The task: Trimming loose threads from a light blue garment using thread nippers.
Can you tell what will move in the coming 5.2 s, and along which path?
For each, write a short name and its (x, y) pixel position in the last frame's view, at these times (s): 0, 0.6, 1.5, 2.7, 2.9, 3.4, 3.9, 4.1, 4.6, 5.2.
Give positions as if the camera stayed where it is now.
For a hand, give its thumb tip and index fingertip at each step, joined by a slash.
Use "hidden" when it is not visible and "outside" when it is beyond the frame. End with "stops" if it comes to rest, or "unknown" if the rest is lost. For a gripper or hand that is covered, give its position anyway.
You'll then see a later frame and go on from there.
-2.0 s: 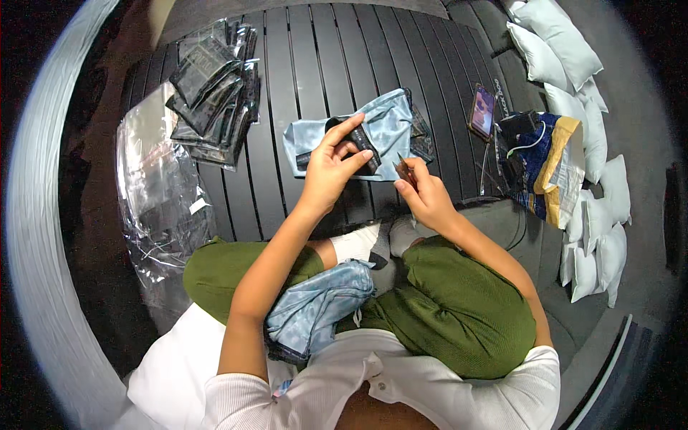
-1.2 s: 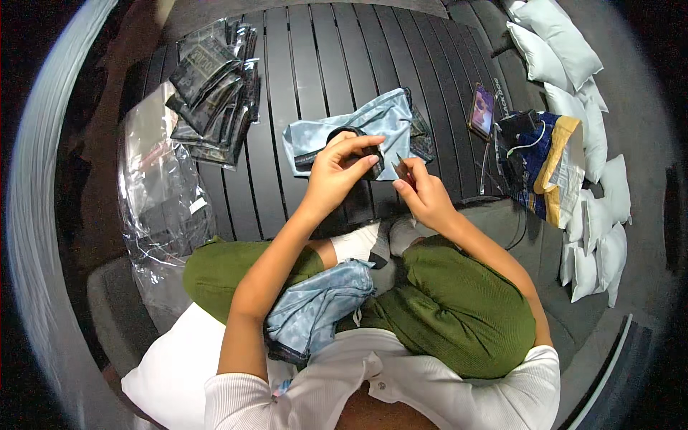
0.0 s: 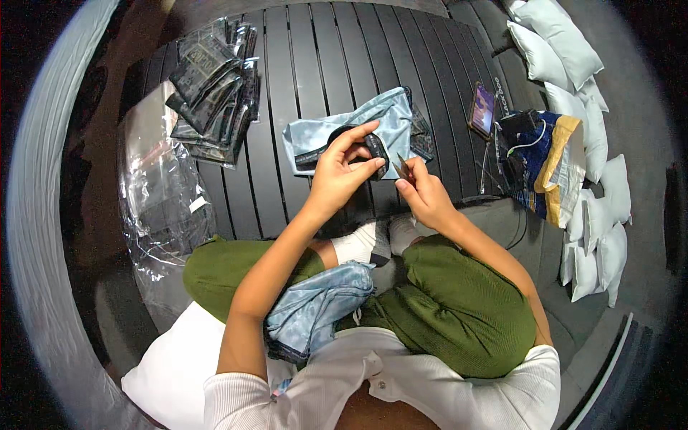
left hand: (381, 165)/(374, 125) (391, 174)/(385, 134) (389, 170)/(376, 129) unknown

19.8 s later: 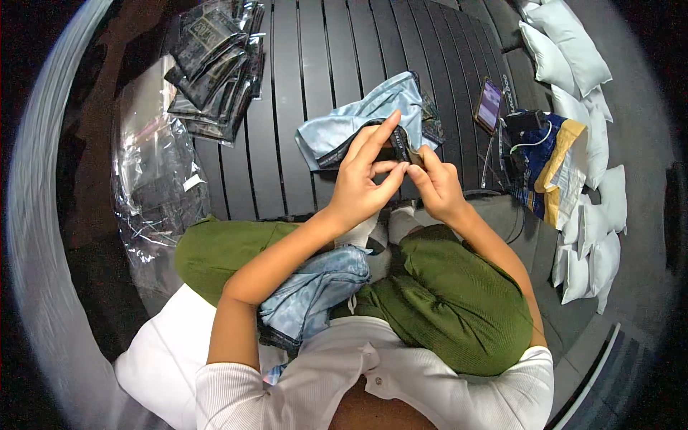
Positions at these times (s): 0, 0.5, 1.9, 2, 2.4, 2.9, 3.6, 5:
light blue garment with black waistband: (374, 119) (374, 120) (373, 121) (373, 121) (373, 122) (371, 121) (361, 118) (365, 180)
thread nippers: (416, 158) (412, 161) (412, 161) (411, 160) (411, 161) (411, 161) (422, 162) (408, 201)
left hand: (401, 168)/(397, 113) (398, 167)/(395, 111) (396, 157)/(386, 105) (396, 156)/(386, 104) (398, 159)/(403, 127) (398, 159)/(403, 126) (399, 155)/(399, 119) (381, 210)/(383, 197)
right hand: (408, 168)/(418, 167) (405, 171)/(416, 168) (407, 172)/(413, 168) (406, 173)/(414, 167) (404, 174)/(413, 168) (404, 174)/(414, 169) (410, 168)/(416, 158) (394, 206)/(399, 195)

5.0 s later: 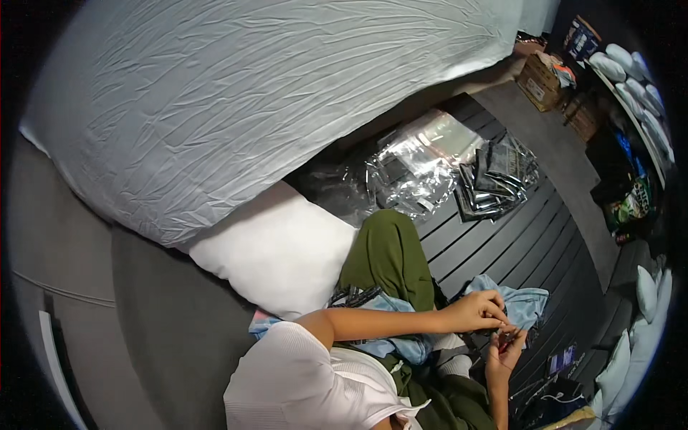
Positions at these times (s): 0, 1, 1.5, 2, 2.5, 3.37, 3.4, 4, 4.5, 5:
light blue garment with black waistband: (505, 307) (509, 309) (516, 305) (521, 307) stops
thread nippers: (504, 340) (508, 346) (505, 341) (513, 341) (519, 345) (523, 342) (523, 341) (524, 341) (518, 338) (503, 337)
left hand: (499, 326)/(504, 322) (504, 342)/(503, 337) (500, 324)/(497, 324) (505, 319)/(506, 317) (510, 304)/(491, 312) (507, 318)/(518, 311) (506, 319)/(517, 312) (502, 322)/(515, 317) (496, 327)/(499, 328) (509, 307)/(507, 313)
right hand: (496, 336)/(505, 333) (497, 347)/(506, 345) (494, 339)/(503, 337) (500, 329)/(509, 331) (507, 330)/(517, 339) (510, 327)/(518, 337) (511, 327)/(520, 337) (514, 326)/(522, 335) (506, 326)/(516, 335) (496, 330)/(502, 334)

